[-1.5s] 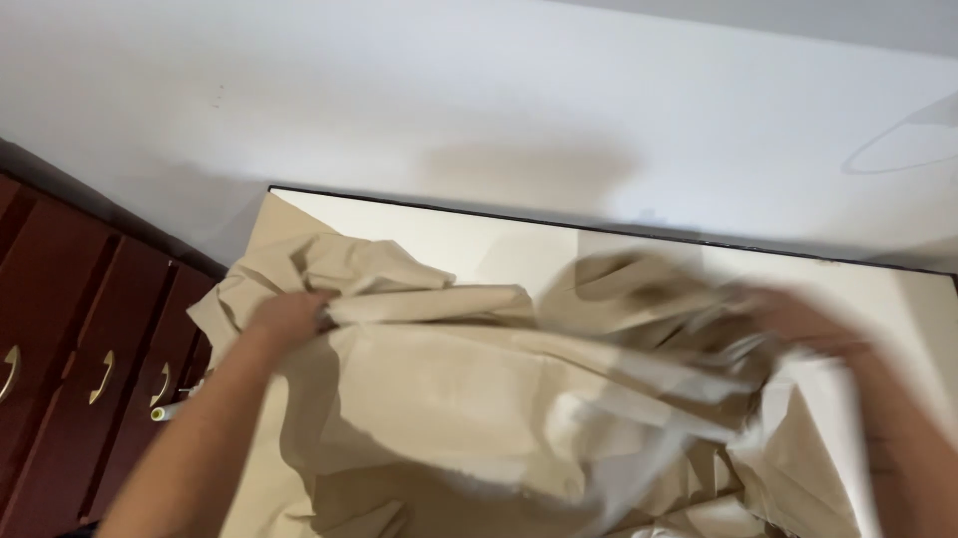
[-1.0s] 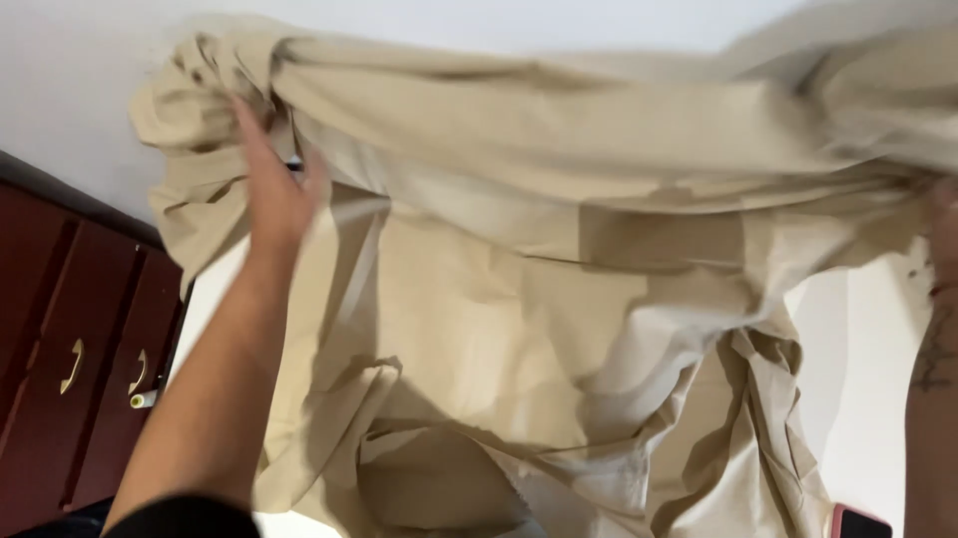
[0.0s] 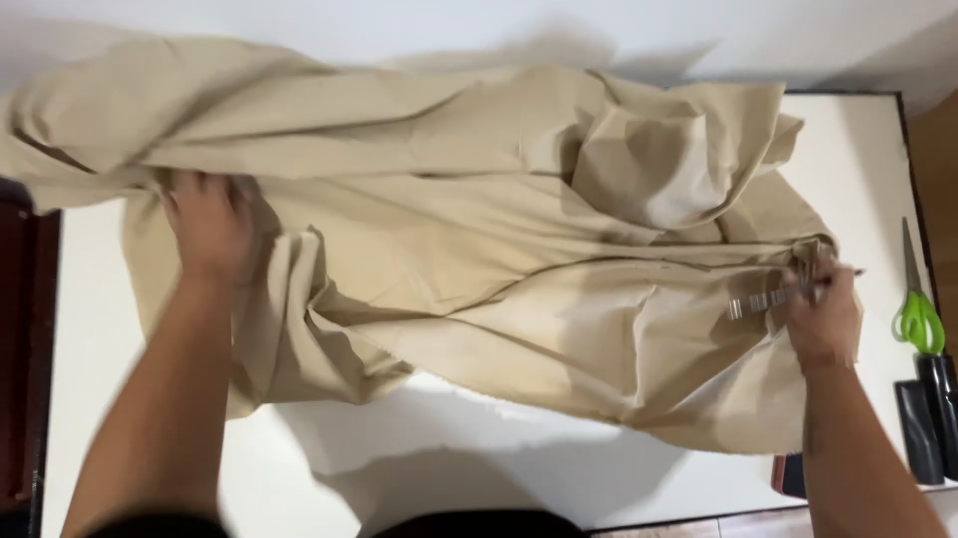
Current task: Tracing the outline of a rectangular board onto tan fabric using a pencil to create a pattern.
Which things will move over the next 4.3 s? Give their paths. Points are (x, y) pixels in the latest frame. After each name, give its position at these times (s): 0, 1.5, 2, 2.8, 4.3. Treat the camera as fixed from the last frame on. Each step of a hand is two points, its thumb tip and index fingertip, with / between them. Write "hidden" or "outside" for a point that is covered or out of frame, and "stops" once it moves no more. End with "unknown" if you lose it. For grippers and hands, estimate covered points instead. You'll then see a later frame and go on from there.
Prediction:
tan fabric: (472, 239) (450, 354) (390, 344) (430, 239) (427, 288)
black pencil: (793, 294) hidden (670, 527) (564, 189) (638, 449)
left hand: (251, 201)/(240, 179) outside outside (200, 193)/(182, 173) (180, 440)/(146, 395)
right hand: (786, 283)/(815, 274) (757, 476)/(751, 494) (648, 478)/(628, 462) (553, 171)/(577, 157) (629, 420)/(656, 418)

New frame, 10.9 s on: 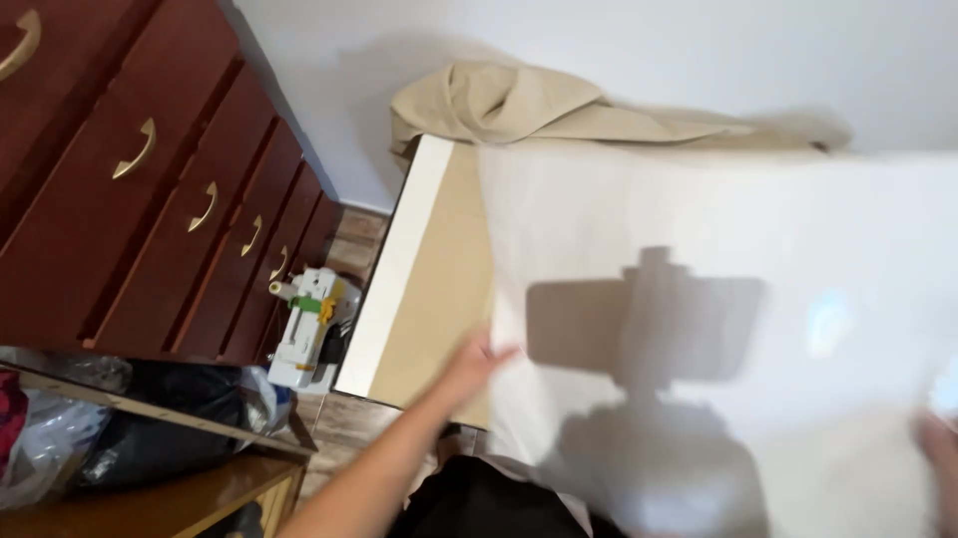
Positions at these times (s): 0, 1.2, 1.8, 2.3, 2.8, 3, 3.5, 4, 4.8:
tan fabric: (554, 120) (723, 242) (718, 247) (720, 261) (728, 250) (717, 257) (719, 261) (708, 272) (708, 272)
black pencil: hidden (750, 228) (729, 163) (720, 229) (709, 301) (697, 261) (782, 343) (696, 395) (686, 373)
white rectangular board: (718, 351) (540, 281) (561, 284) (561, 284) (561, 284) (561, 284) (561, 284) (559, 282) (552, 284)
left hand: (529, 349)/(526, 337) (514, 351)/(508, 312) (541, 420)/(528, 381) (553, 423)/(545, 380) (555, 388)/(555, 353) (546, 386)/(544, 343) (531, 381)/(529, 341) (408, 365)/(401, 337) (477, 397)/(481, 369)

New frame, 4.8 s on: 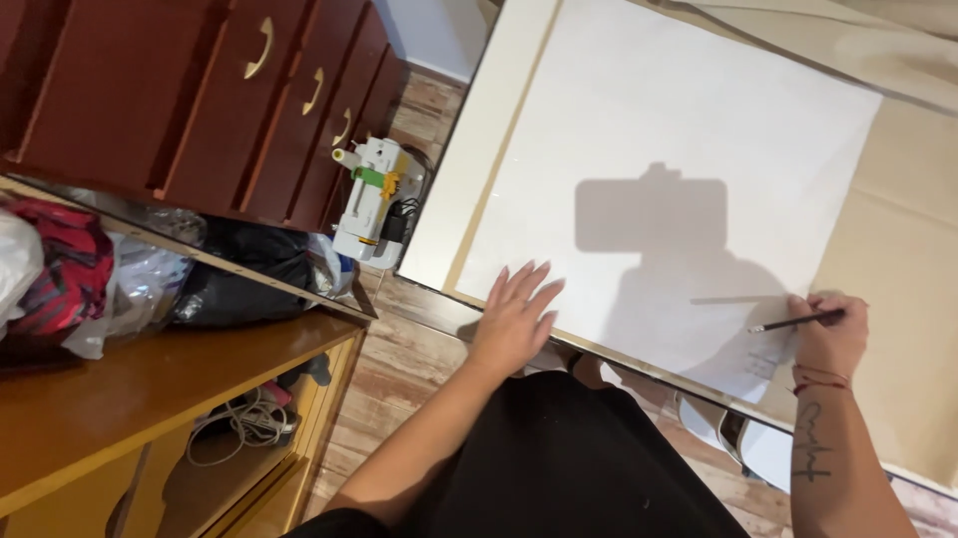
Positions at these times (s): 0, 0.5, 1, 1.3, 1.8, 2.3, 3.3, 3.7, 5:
left hand: (553, 314)/(563, 284) (552, 302)/(550, 258) (552, 303)/(549, 259) (548, 301)/(547, 260) (547, 301)/(546, 260) stops
right hand: (796, 296)/(825, 305) (790, 294)/(822, 302) (788, 296)/(821, 304) (784, 296)/(819, 303) (781, 297)/(816, 303) (782, 297)/(816, 303) (778, 297)/(811, 302) (772, 298)/(809, 305) (780, 298)/(811, 304)

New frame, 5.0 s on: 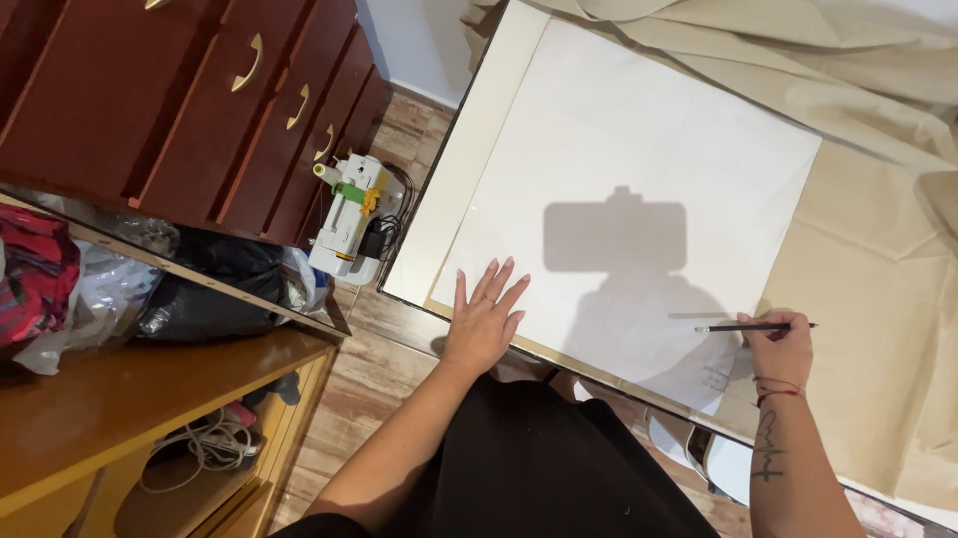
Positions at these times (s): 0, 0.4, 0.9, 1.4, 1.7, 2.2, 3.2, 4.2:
left hand: (521, 312)/(529, 277) (520, 312)/(529, 276) (524, 313)/(529, 276) (524, 311)/(528, 279) (524, 312)/(527, 278) (523, 313)/(528, 278) (493, 297)/(515, 282) (467, 273)/(489, 257)

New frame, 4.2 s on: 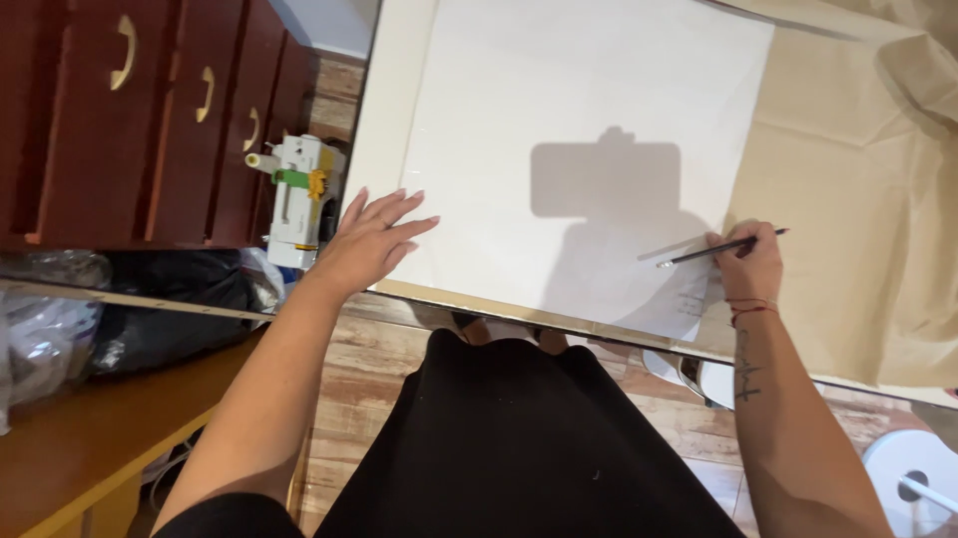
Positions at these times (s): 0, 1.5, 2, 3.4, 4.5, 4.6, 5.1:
black pencil: (720, 248) (461, 282) (449, 287) (489, 291) (605, 329) (622, 335) (688, 353)
left hand: (414, 247)/(435, 225) (407, 265)/(433, 227) (403, 269)/(433, 227) (389, 280)/(428, 227) stops
right hand: (711, 237)/(735, 239) (416, 285)/(412, 287) (407, 283)/(400, 285) (440, 291)/(439, 291) (558, 323)/(557, 320) (568, 324)/(567, 321) (631, 339)/(629, 333)

